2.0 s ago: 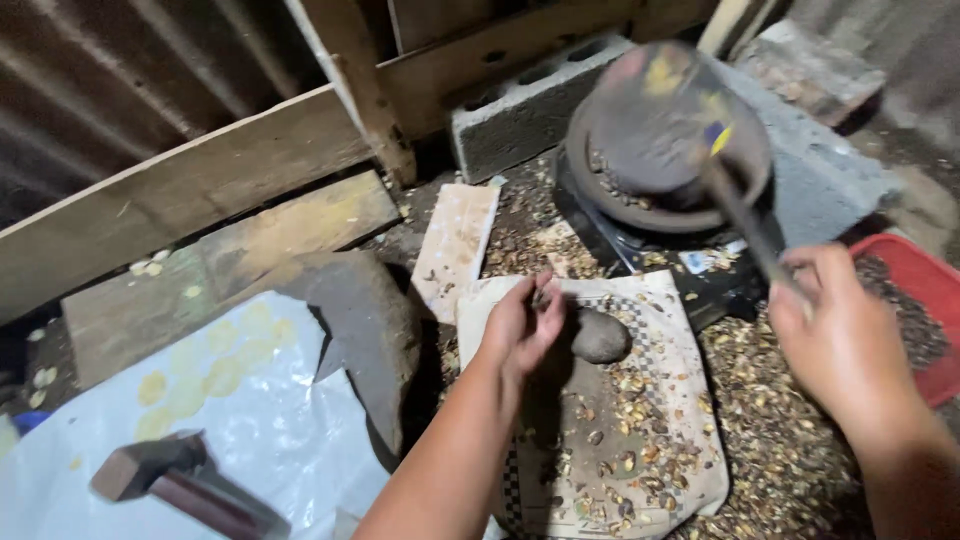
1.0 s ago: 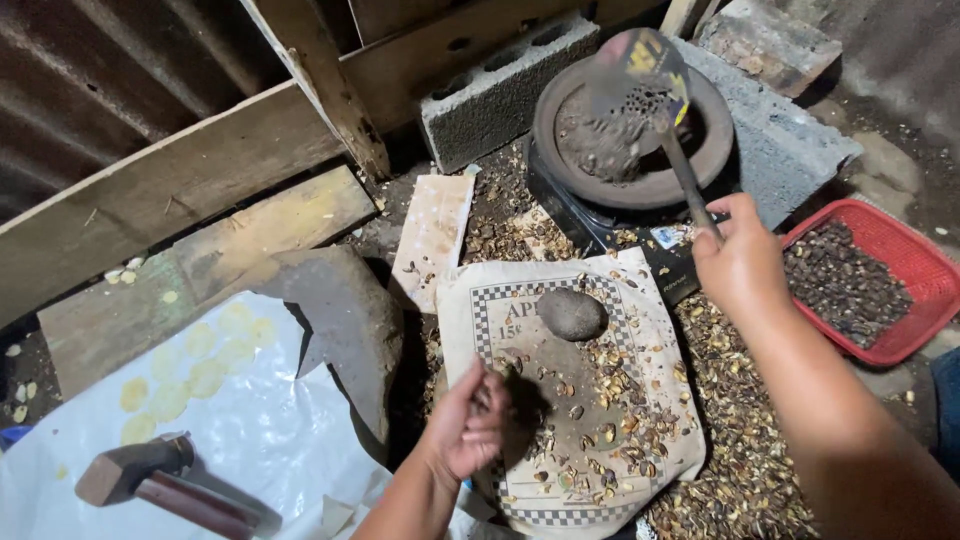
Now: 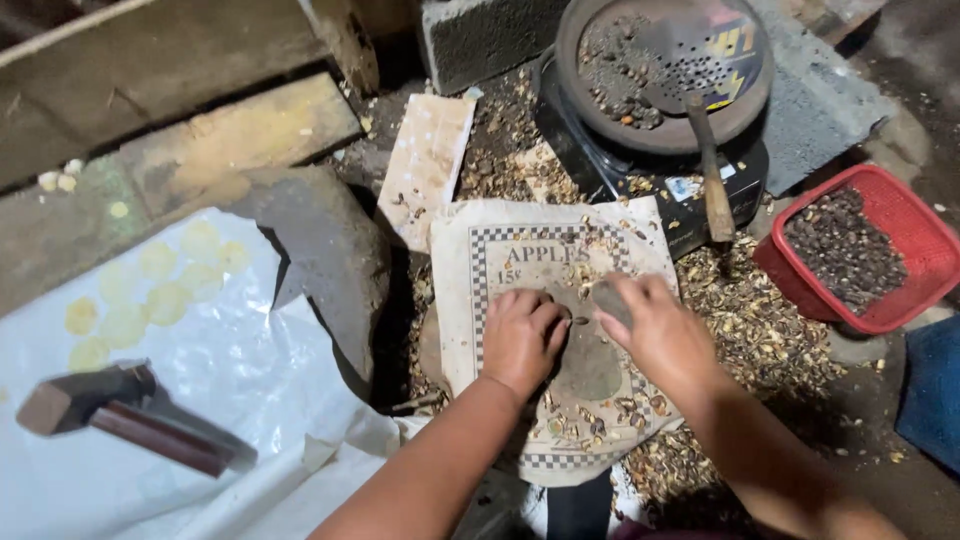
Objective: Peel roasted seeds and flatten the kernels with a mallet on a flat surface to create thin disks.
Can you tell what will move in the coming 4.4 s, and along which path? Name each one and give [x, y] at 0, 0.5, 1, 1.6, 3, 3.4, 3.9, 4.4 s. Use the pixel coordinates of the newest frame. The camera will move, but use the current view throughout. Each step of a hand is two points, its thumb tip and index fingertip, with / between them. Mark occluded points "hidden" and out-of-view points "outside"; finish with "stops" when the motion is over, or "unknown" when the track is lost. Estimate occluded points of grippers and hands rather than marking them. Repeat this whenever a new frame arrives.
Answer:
round grey stone: [612, 301] [612, 304] [567, 304] [567, 299] [555, 279] [529, 295] [531, 298] [521, 309]
handful of roasted seeds: [564, 316] [551, 306] [535, 308] [526, 300] [531, 321] stops
left hand: [567, 323]/[564, 315] [555, 311]/[549, 305] [544, 320]/[544, 299] [533, 312]/[529, 293] [516, 313]/[516, 303] [506, 314]/[502, 294] [504, 314]/[502, 297] [501, 322]/[483, 282]
right hand: [603, 310]/[607, 274] [599, 322]/[609, 285] [570, 327]/[571, 291] [566, 313]/[570, 277] [542, 305]/[545, 264] [524, 319]/[520, 279] [529, 312]/[525, 270] [513, 321]/[509, 282]

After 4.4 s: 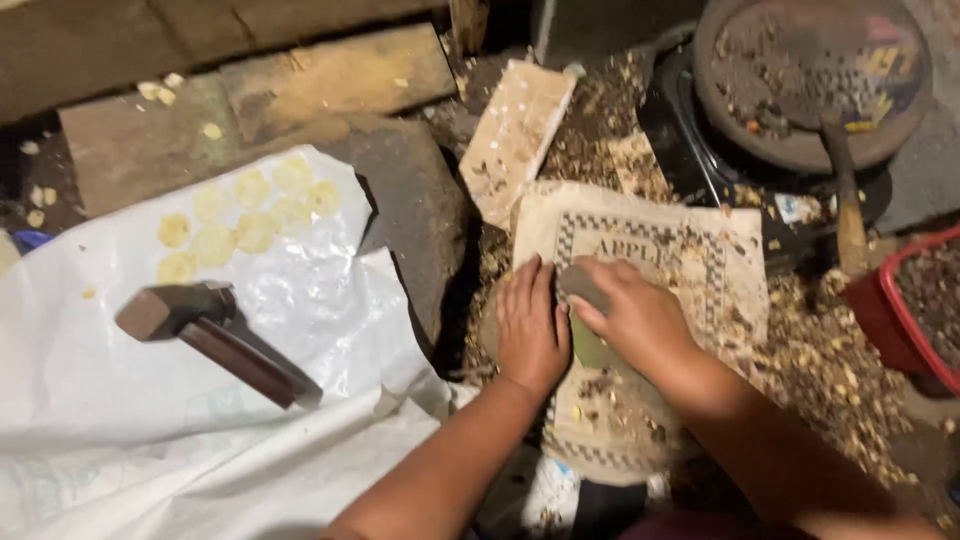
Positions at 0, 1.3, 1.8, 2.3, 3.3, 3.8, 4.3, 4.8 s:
round grey stone: [582, 287] [671, 269] stops
square-headed mallet: [201, 328] [201, 328] [201, 328] [201, 328] [164, 325] [294, 262] [235, 207] [136, 146]
handful of roasted seeds: [603, 300] [603, 300] [609, 304] [568, 306] [69, 359] [122, 320] [172, 283] [220, 248]
left hand: [564, 297]/[552, 254] [574, 400]/[589, 385] [579, 309]/[580, 294] [543, 284]/[563, 279] [95, 331]/[99, 315] [227, 250]/[231, 240] [229, 244]/[230, 234] [247, 234]/[244, 229]
right hand: [578, 297]/[578, 257] [629, 321]/[628, 318] [621, 320]/[619, 316] [608, 316]/[613, 311] [192, 354]/[212, 316] [308, 285]/[335, 271] [244, 232]/[295, 207] [159, 213]/[185, 189]

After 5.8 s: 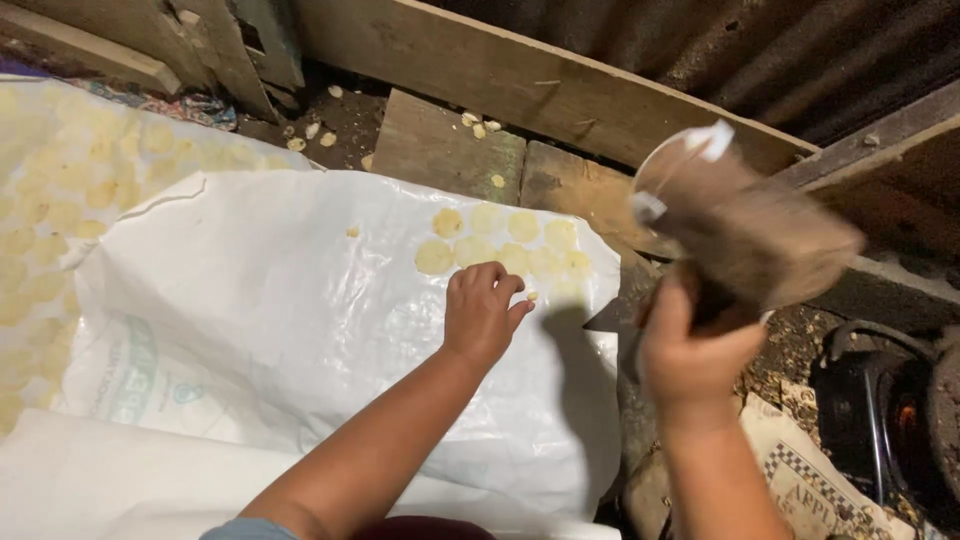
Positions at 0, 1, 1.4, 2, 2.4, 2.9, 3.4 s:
square-headed mallet: [738, 235] [563, 262] [559, 263] [511, 260] [596, 232] [512, 288] [517, 254]
left hand: [524, 304]/[516, 295] [487, 293]/[481, 290] [469, 288]/[467, 282] [446, 302]/[456, 289] [472, 287]/[473, 268] [425, 313]/[430, 298] [451, 289]/[448, 253]
right hand: [649, 280]/[655, 272] [558, 292]/[583, 296] [547, 289]/[569, 303] [510, 298]/[533, 307] [548, 279]/[568, 290] [509, 312]/[541, 310] [506, 284]/[536, 302]

